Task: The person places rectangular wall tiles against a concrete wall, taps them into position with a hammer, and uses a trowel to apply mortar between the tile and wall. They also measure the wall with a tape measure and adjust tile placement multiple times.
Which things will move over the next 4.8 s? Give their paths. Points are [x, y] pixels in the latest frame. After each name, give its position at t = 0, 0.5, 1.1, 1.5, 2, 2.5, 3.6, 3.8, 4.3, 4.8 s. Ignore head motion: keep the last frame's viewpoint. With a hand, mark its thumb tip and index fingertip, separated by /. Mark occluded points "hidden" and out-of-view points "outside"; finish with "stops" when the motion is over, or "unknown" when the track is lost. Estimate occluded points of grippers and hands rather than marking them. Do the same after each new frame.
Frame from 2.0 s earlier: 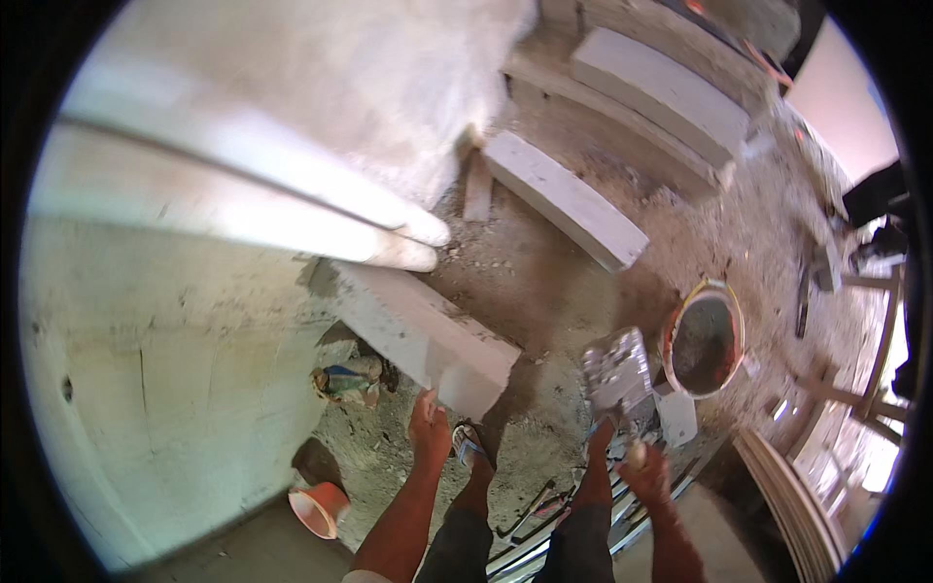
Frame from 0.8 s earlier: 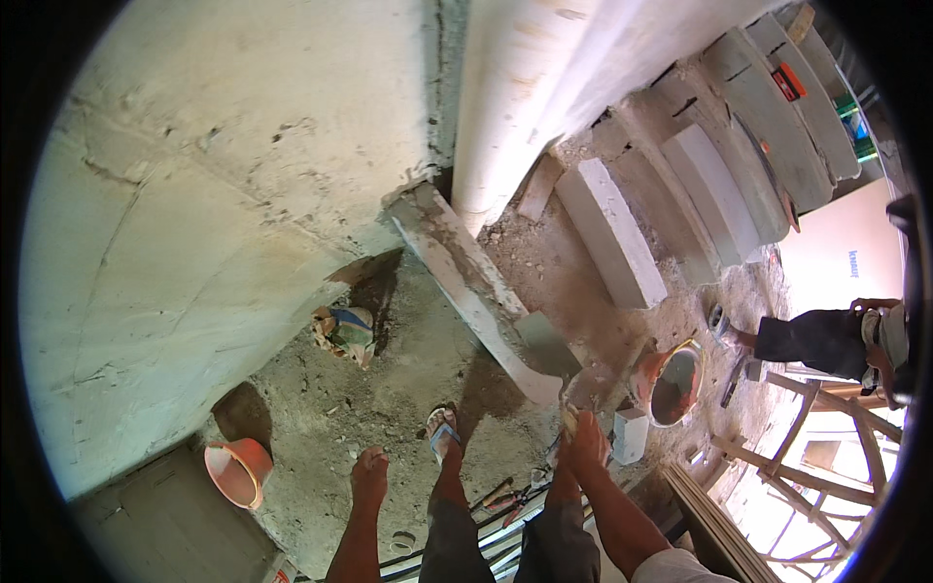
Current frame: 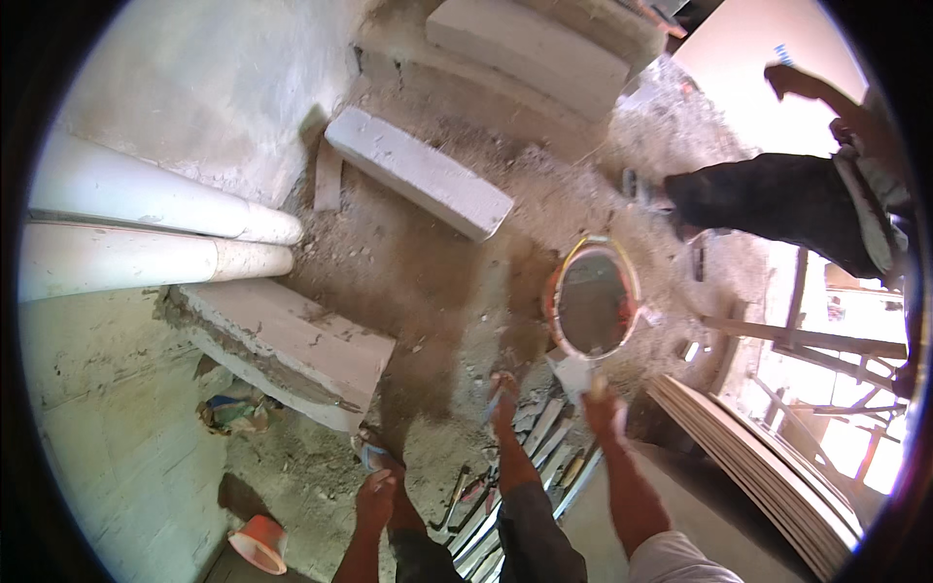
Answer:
metal trowel with wooden handle: [579, 373] [583, 327] [456, 390] [243, 346] [236, 331] [593, 340] hidden hidden [560, 351] [560, 351]
white rectangular concrete block: [418, 172] [418, 172] [418, 172] [418, 172] [418, 172] [418, 172] [431, 196] [469, 246] [464, 242] [470, 251]
left hand: [391, 480]/[389, 474] [441, 472]/[436, 466] [391, 498]/[387, 490] [327, 514]/[327, 507] [304, 499]/[306, 491] [302, 469]/[303, 464] [402, 472]/[410, 466] [419, 476]/[422, 472] [446, 475]/[439, 455] [404, 491]/[406, 479]
right hand: [584, 395]/[600, 396] [590, 373]/[593, 373] [479, 463]/[494, 448] [300, 396]/[300, 371] [282, 402]/[298, 380] [569, 389]/[586, 384] [434, 232]/[452, 174] [472, 290]/[500, 235] [484, 271]/[454, 244] [516, 290]/[480, 284]

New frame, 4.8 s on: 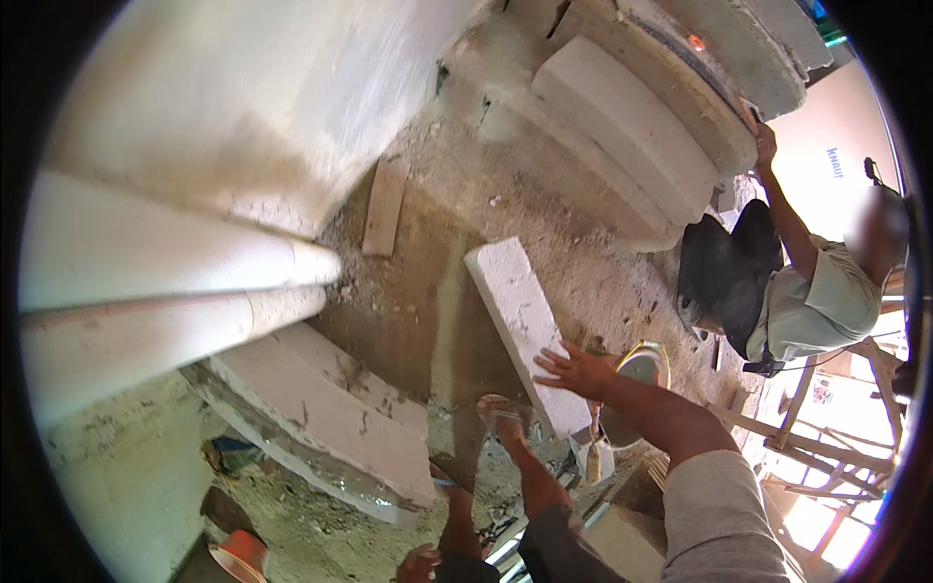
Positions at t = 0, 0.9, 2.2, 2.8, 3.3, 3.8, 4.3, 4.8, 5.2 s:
white rectangular concrete block: [529, 338] [529, 344] [405, 556] [273, 440] [264, 436] [272, 424] [265, 432] [266, 428] [287, 424]
left hand: [432, 560]/[432, 548] [471, 558]/[471, 557] [458, 553]/[444, 529] [302, 488]/[316, 452] [295, 485]/[314, 451] [339, 486]/[366, 461] [326, 501]/[351, 470] [325, 499]/[346, 469] [327, 491]/[349, 458]
right hand: [568, 387]/[535, 376] [537, 354]/[514, 369] outside/[441, 538] [288, 503]/[256, 419] [272, 497]/[230, 422] [264, 507]/[225, 434] [265, 507]/[224, 433] [259, 504]/[231, 433] [253, 500]/[238, 421]

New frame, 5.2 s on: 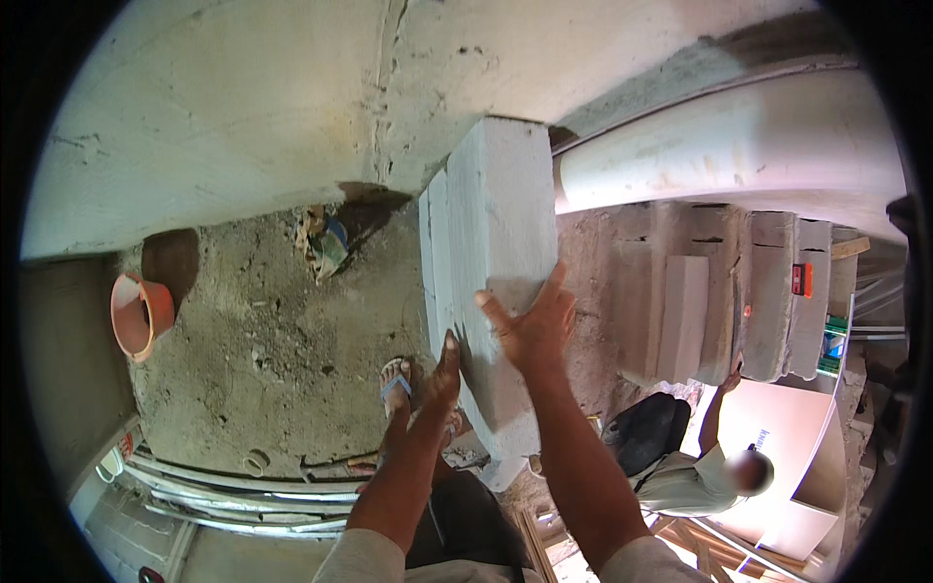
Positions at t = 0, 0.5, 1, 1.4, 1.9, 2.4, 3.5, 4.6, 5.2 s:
white rectangular concrete block: [506, 284] [506, 293] [502, 287] [489, 289] [482, 281] [480, 292] stops
claw hammer: [337, 463] [337, 463] [337, 463] [337, 463] hidden hidden [299, 472] [345, 516] [418, 449]
left hand: [448, 341]/[449, 333] [448, 357]/[448, 343] [456, 366]/[457, 358] [443, 352]/[442, 344] [549, 362]/[548, 317] [522, 338]/[520, 309] [567, 293]/[548, 266] [535, 308]/[529, 279] [531, 338]/[526, 322]
right hand: [487, 307]/[565, 271] [541, 414]/[550, 394] [535, 410]/[524, 402] [526, 407]/[523, 397] [502, 399]/[514, 390] [456, 502]/[447, 506] [319, 465]/[313, 459] [332, 511]/[334, 511] [395, 461]/[387, 457]

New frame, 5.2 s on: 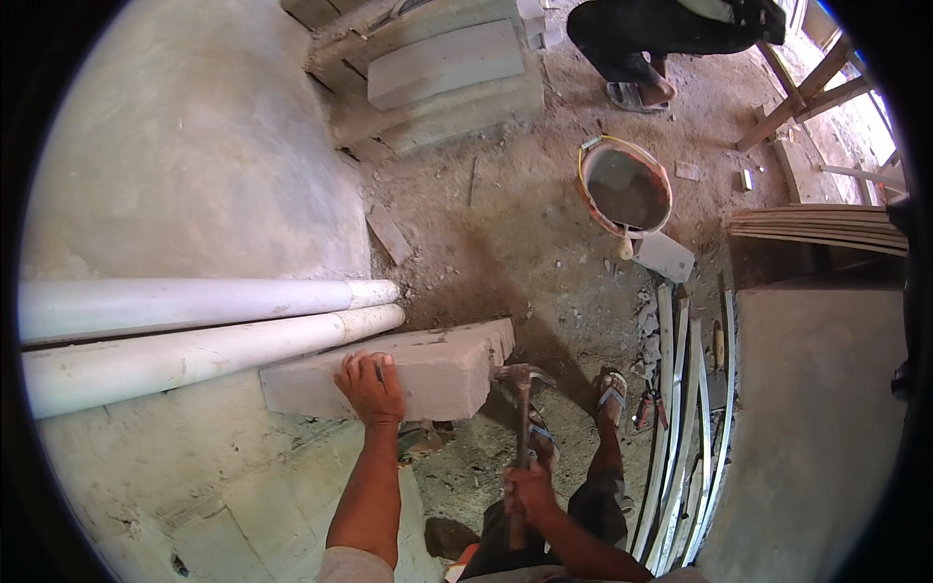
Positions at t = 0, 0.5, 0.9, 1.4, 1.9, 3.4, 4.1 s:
claw hammer: [522, 437] [539, 429] [633, 426] [613, 426] [633, 396] [434, 329] [518, 303]
left hand: [387, 360]/[380, 360] [401, 358]/[388, 359] [397, 358]/[388, 359] [395, 358]/[385, 359] [381, 358]/[373, 350] [468, 358]/[459, 389] [451, 368]/[442, 397]
right hand: [513, 468]/[514, 470] [541, 454]/[540, 460] [598, 441]/[599, 445] [593, 458]/[597, 457] [629, 439]/[636, 435] [488, 342]/[504, 335] [517, 288]/[541, 309]

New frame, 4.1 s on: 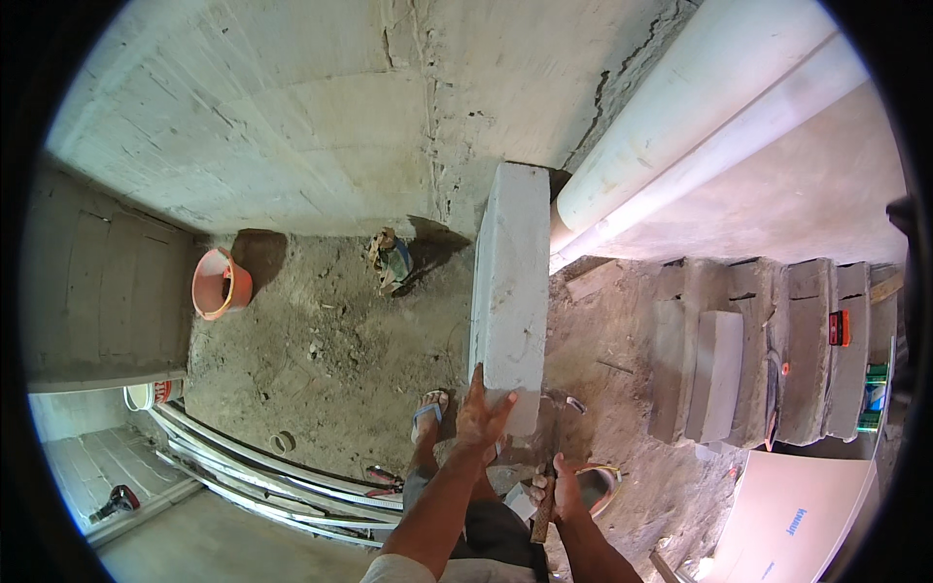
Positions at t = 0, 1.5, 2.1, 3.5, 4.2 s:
claw hammer: [554, 459] [571, 448] [572, 481] [560, 262] [556, 498]
left hand: [514, 397]/[476, 367] [510, 397]/[473, 362] [537, 352]/[490, 305] [537, 358]/[490, 308] [527, 352]/[483, 302]
right hand: [560, 453]/[540, 466] [575, 494]/[580, 489] [564, 517]/[563, 508] [570, 319]/[570, 332] [553, 532]/[562, 539]

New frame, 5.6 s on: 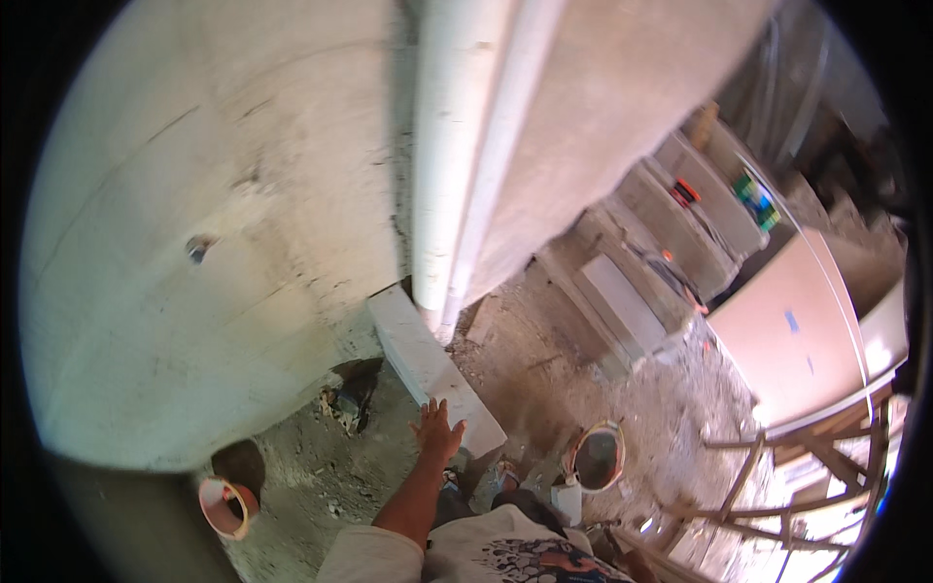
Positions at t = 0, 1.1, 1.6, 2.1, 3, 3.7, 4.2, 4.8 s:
claw hammer: hidden hidden hidden hidden [573, 395] [550, 380] stops
left hand: [464, 425]/[441, 402] [445, 389]/[429, 367] [423, 404]/[409, 385] [534, 455]/[535, 429] [489, 420]/[464, 399] [506, 431]/[492, 412] [438, 416]/[415, 394] [438, 403]/[403, 391]
right hand: [612, 561]/[621, 562] outside [601, 566]/[604, 563] [593, 564]/[593, 568] [585, 397]/[586, 395] [601, 479]/[609, 474] [561, 533]/[564, 538] [559, 478]/[569, 485]

